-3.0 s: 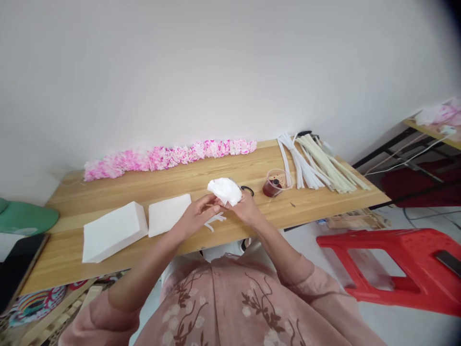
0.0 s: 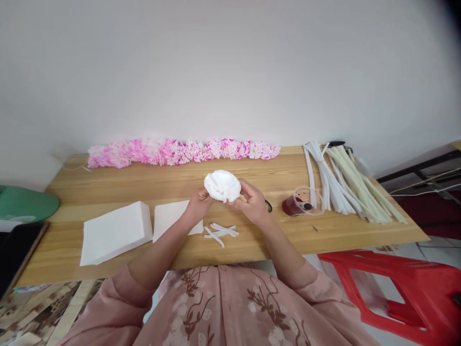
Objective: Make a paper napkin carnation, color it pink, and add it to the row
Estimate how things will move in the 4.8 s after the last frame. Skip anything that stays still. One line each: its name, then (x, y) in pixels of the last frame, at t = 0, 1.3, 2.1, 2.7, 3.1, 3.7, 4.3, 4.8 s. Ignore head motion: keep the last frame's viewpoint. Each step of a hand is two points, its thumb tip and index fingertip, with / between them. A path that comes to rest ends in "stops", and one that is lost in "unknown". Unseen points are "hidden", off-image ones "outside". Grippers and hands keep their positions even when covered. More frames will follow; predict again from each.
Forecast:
white paper napkin carnation: (222, 185) (227, 189) (222, 192) (221, 189) (216, 183) (227, 197) (220, 191) (226, 188)
left hand: (226, 196)/(223, 196) (223, 195)/(225, 197) (221, 192)/(218, 202) (221, 192)/(214, 203) (218, 191)/(219, 199) (220, 201)/(222, 206) (219, 196)/(223, 195) (229, 197)/(226, 207)
right hand: (225, 200)/(225, 190) (225, 197)/(227, 183) (226, 194)/(225, 181) (224, 197)/(221, 189) (225, 195)/(224, 186) (220, 204)/(220, 192) (233, 191)/(232, 187) (229, 194)/(230, 190)

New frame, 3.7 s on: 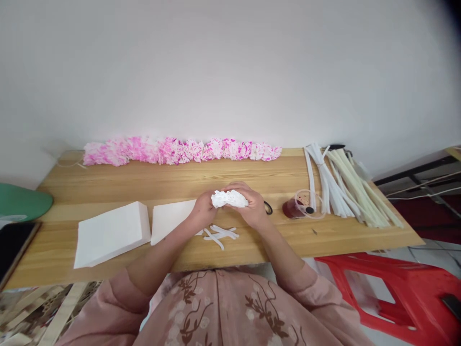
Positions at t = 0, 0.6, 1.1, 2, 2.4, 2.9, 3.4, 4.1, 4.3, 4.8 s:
white paper napkin carnation: (228, 199) (222, 193) (228, 190) (222, 197) (220, 192) (221, 189) (222, 186) (222, 190) (222, 191) (222, 195)
left hand: (221, 202)/(223, 207) (221, 198)/(224, 196) (231, 199)/(227, 209) (226, 199)/(226, 190) (224, 196)/(221, 196) (225, 194)/(223, 189) (224, 199)/(223, 193) (222, 196)/(226, 192) (220, 197)/(227, 196) (225, 198)/(227, 201)
right hand: (222, 206)/(222, 194) (235, 193)/(233, 188) (231, 196)/(232, 191) (232, 197)/(232, 184) (231, 196)/(231, 192) (225, 199)/(229, 175) (233, 190)/(233, 183) (230, 194)/(229, 185) (229, 195)/(228, 188) (227, 195)/(226, 191)

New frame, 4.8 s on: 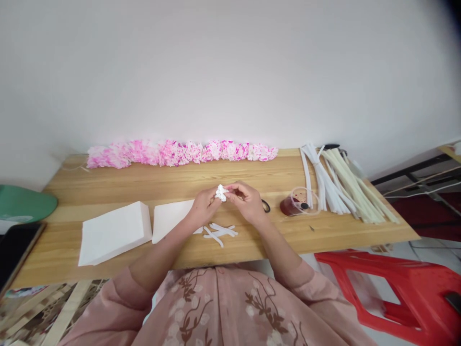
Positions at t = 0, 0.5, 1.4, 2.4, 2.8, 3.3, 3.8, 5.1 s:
white paper napkin carnation: (220, 193) (216, 180) (223, 188) (220, 186) (219, 184) (218, 188) (215, 184) (207, 179)
clear dropper with black bulb: (300, 205) (300, 205) (300, 205) (300, 205) (300, 205) (300, 197) (326, 190) (327, 193)
left hand: (223, 196)/(226, 199) (216, 183)/(220, 181) (224, 193)/(228, 196) (226, 194)/(223, 189) (222, 191)/(220, 187) (225, 195)/(221, 187) (224, 191)/(220, 189) (215, 185)/(210, 175)
right hand: (225, 193)/(224, 189) (227, 191)/(226, 184) (228, 192)/(227, 191) (230, 189)/(227, 181) (319, 195)/(311, 188) (299, 197)/(300, 197) (331, 189)/(331, 186) (333, 191)/(333, 186)

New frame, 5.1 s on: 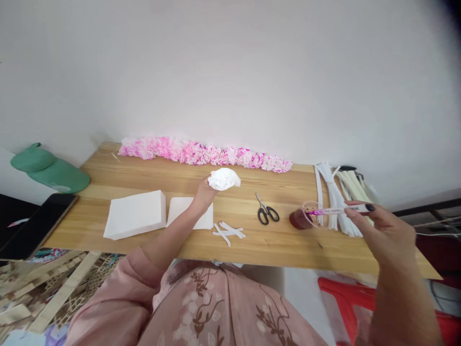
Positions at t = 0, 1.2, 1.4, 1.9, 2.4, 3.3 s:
white paper napkin carnation: (224, 179) (236, 190) (238, 189) (225, 187) stops
clear dropper with black bulb: (340, 210) (333, 206) (330, 204) stops
left hand: (231, 185)/(227, 176) (243, 197)/(240, 193) (243, 197)/(240, 193) (229, 192)/(228, 190) stops
right hand: (346, 209)/(347, 204) (337, 204)/(345, 210) (334, 204)/(340, 205) (333, 204)/(335, 200) (329, 205)/(330, 200) (329, 206)/(333, 199)

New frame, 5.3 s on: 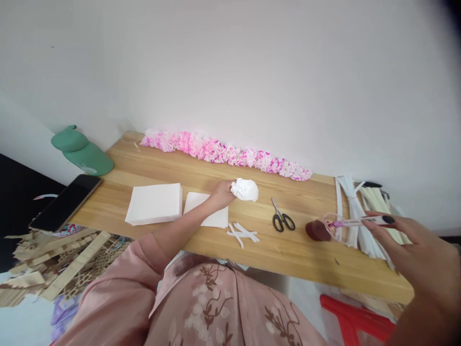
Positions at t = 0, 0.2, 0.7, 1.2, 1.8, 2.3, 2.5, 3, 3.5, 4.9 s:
clear dropper with black bulb: (361, 222) (364, 222) (362, 219) (364, 220) (367, 222) (364, 221) (357, 221) (358, 221) (356, 220) (371, 222)
right hand: (366, 221)/(369, 217) (373, 222)/(374, 218) (369, 220)/(371, 220) (370, 219)/(372, 220) (374, 222)/(374, 221) (370, 222)/(370, 217) (363, 221)/(364, 214) (362, 220)/(362, 214) (362, 222)/(360, 211) (377, 223)/(378, 217)

